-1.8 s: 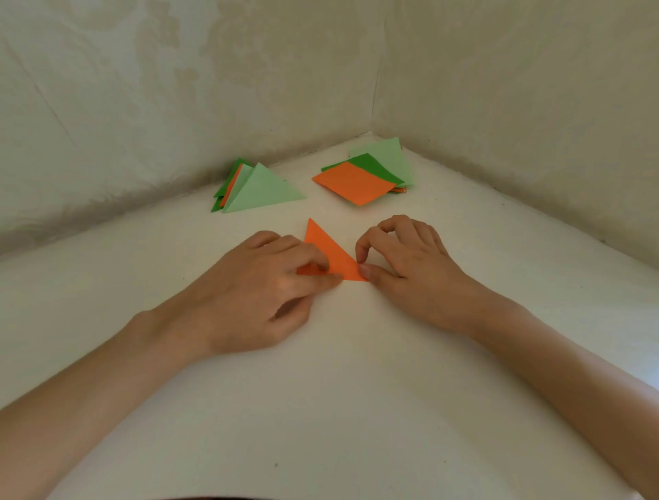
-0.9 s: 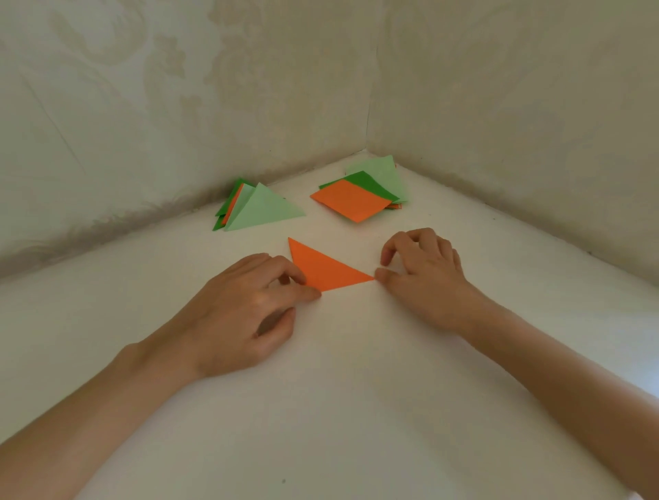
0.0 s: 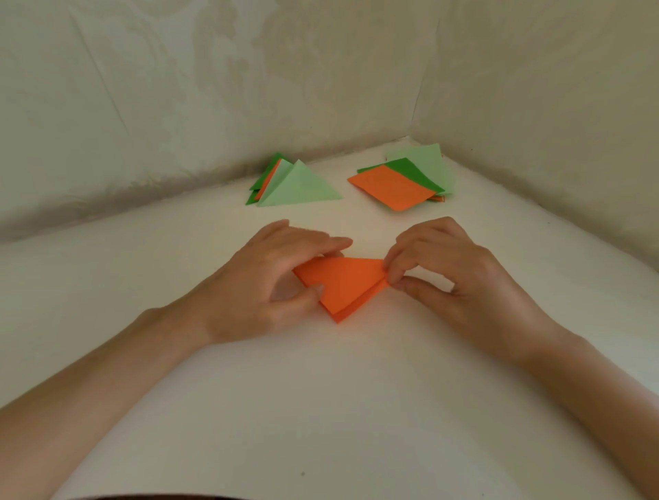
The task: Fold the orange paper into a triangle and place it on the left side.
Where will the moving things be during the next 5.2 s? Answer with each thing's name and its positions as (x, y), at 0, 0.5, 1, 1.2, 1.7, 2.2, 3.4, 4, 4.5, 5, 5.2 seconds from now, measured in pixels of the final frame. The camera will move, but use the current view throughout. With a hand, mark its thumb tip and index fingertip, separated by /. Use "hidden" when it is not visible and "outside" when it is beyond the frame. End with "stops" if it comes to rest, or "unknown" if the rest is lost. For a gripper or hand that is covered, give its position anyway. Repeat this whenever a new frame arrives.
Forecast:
orange paper sheet: (341, 282) (341, 281) (339, 283) (344, 278) (355, 282) (339, 264) (360, 248) (361, 254) (356, 268) (351, 271) (357, 272)
left hand: (327, 286)/(356, 244) (322, 280)/(350, 243) (313, 276)/(358, 252) (343, 295)/(356, 252) (324, 311)/(332, 300) (318, 235)/(305, 274) (360, 303)/(380, 297) (355, 307)/(354, 309) (338, 292)/(350, 283) (353, 300)/(349, 293) (354, 308)/(360, 295)
right hand: (391, 273)/(387, 279) (394, 268)/(389, 272) (392, 273)/(386, 276) (401, 267)/(392, 270) (417, 255)/(407, 259) (398, 267)/(391, 270) (393, 259)/(396, 259) (393, 261)/(373, 241) (409, 282)/(359, 276) (451, 283)/(401, 279) (451, 273)/(397, 267)

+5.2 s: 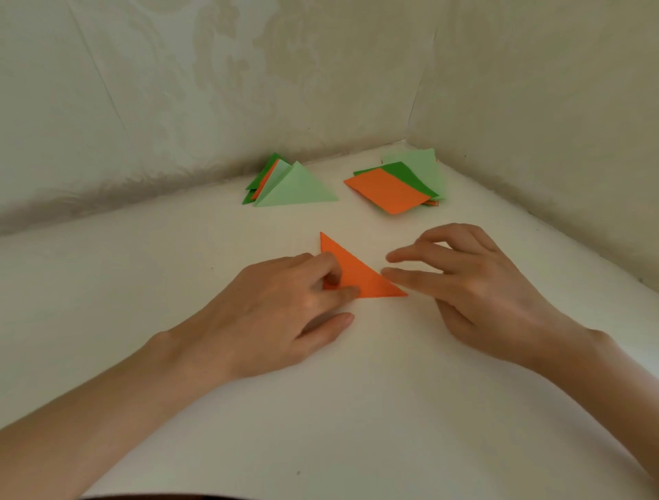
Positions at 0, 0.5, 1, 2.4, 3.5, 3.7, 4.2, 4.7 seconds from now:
orange paper sheet: (353, 274) (345, 267) (357, 275) (332, 241) (310, 224) (295, 179) (282, 179) (278, 175)
left hand: (350, 310)/(355, 297) (351, 314)/(355, 297) (343, 312)/(357, 297) (334, 246)/(328, 279) (296, 212)/(266, 247) (278, 184)/(269, 191) (260, 190)/(260, 187) (261, 217)/(273, 199)
right hand: (444, 277)/(391, 270) (357, 233)/(324, 237) (448, 300)/(388, 276) (335, 244)/(333, 242) (322, 230)/(326, 234) (316, 187)/(314, 187) (311, 181)/(318, 170) (355, 200)/(329, 209)

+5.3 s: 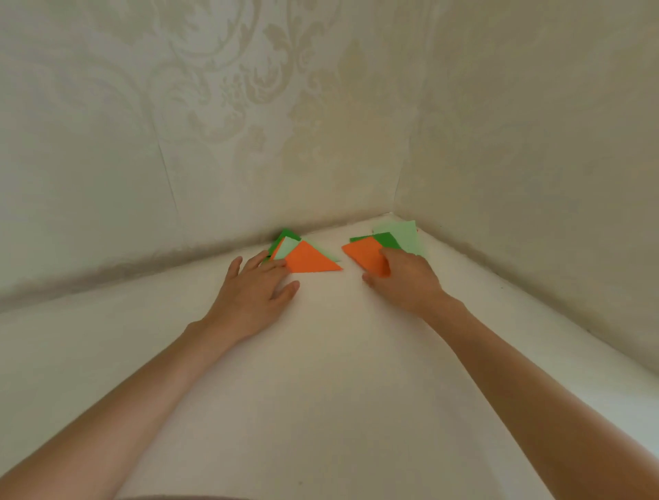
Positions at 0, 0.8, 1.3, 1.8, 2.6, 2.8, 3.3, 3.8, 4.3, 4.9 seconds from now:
orange paper sheet: (369, 255) (374, 310) (369, 304) (359, 286) (361, 303) (362, 302) (348, 304) (333, 308) (323, 297) (328, 308)
left hand: (295, 278)/(294, 264) (353, 273)/(347, 277) (348, 276)/(337, 267) (340, 281)/(318, 262) (325, 347)/(347, 332) (340, 339)/(341, 340) (333, 335)/(312, 347) (338, 344)/(307, 335) (333, 323)/(329, 304) (335, 323)/(326, 300)
right hand: (367, 272)/(380, 261) (381, 283)/(376, 294) (375, 295)/(369, 287) (377, 308)/(362, 303) (363, 332)/(368, 340) (356, 335)/(367, 344) (349, 325)/(363, 337) (351, 325)/(366, 336) (347, 322)/(351, 328) (340, 322)/(349, 316)

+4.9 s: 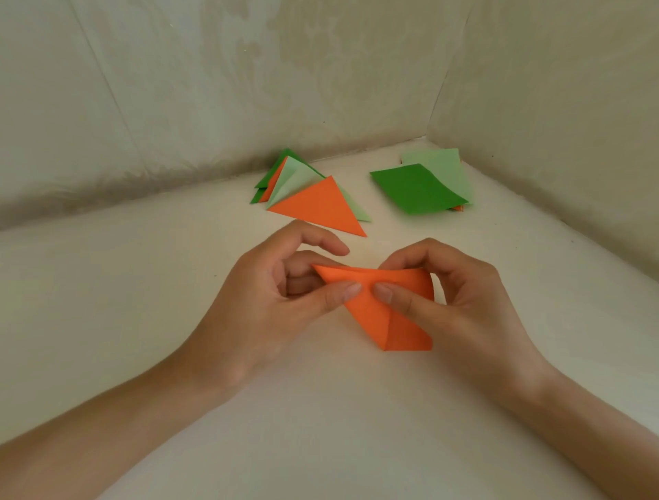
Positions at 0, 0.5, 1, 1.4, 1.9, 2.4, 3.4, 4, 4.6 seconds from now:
orange paper sheet: (382, 306) (387, 300) (397, 302) (407, 297) (402, 292) (403, 292) (403, 319) (401, 322) (418, 321)
left hand: (361, 293)/(346, 256) (356, 284)/(356, 265) (353, 279)/(356, 267) (362, 287)/(356, 259) (353, 278)/(349, 247) (354, 275)/(347, 253) (335, 314)/(347, 305) (326, 307)/(345, 306) (330, 311)/(332, 307)
right hand: (366, 289)/(380, 280) (385, 282)/(390, 278) (387, 274)/(390, 268) (398, 267)/(399, 265) (396, 268)/(402, 262) (397, 267)/(404, 261) (424, 291)/(386, 297) (424, 298)/(360, 292) (479, 318)/(401, 299)

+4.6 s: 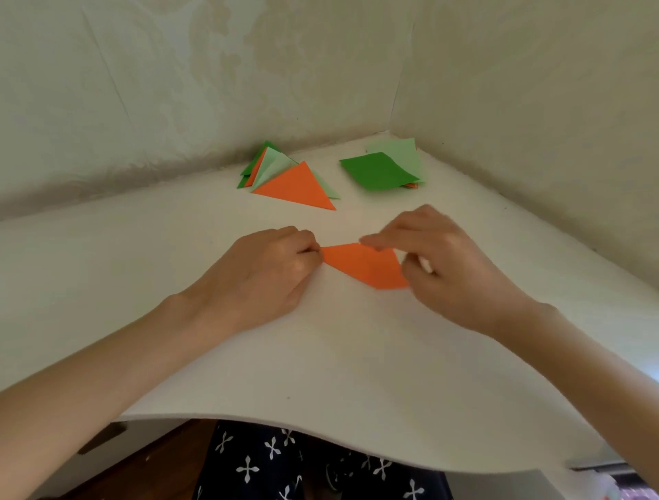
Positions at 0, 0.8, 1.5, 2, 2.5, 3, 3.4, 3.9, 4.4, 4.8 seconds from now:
orange paper sheet: (373, 265) (344, 250) (333, 244) (332, 243) (331, 244) (336, 246) (334, 253) (326, 243) (318, 241) (321, 236)
left hand: (305, 262)/(308, 265) (337, 243)/(316, 240) (323, 262)/(324, 261) (321, 260)/(323, 260) (291, 269)/(331, 274) (296, 266)/(320, 276) (324, 268)/(320, 259) (319, 259)/(322, 263) (295, 275)/(309, 268) (283, 272)/(293, 271)
right hand: (413, 254)/(358, 248) (352, 283)/(338, 257) (335, 257)/(345, 263) (334, 252)/(348, 259) (341, 244)/(348, 246) (362, 247)/(349, 232) (337, 270)/(324, 244) (332, 261)/(325, 251) (322, 250)/(326, 257) (307, 254)/(316, 244)

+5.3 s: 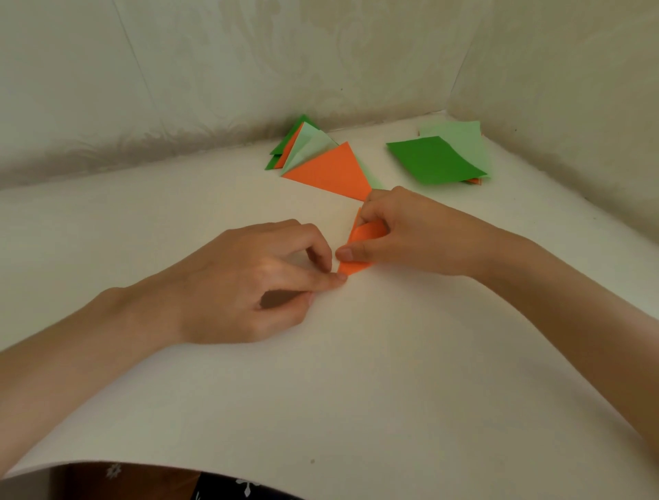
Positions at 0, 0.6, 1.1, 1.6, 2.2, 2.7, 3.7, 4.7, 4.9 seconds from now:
orange paper sheet: (362, 240) (366, 244) (370, 258) (373, 170) (389, 190) (373, 192) (362, 210) (349, 196) (353, 198)
left hand: (313, 289)/(346, 280) (318, 289)/(344, 285) (328, 268)/(327, 276) (341, 185)/(342, 200) (324, 184)/(349, 217) (353, 228)/(357, 244) (333, 189)/(336, 238) (363, 223)/(359, 193) (357, 217)/(349, 223)
right hand: (332, 251)/(357, 248) (377, 213)/(400, 204) (343, 268)/(351, 244) (405, 168)/(392, 186) (378, 210)/(376, 223) (376, 216)/(377, 232) (378, 250)/(368, 243) (373, 240)/(358, 233) (370, 249)/(360, 236)

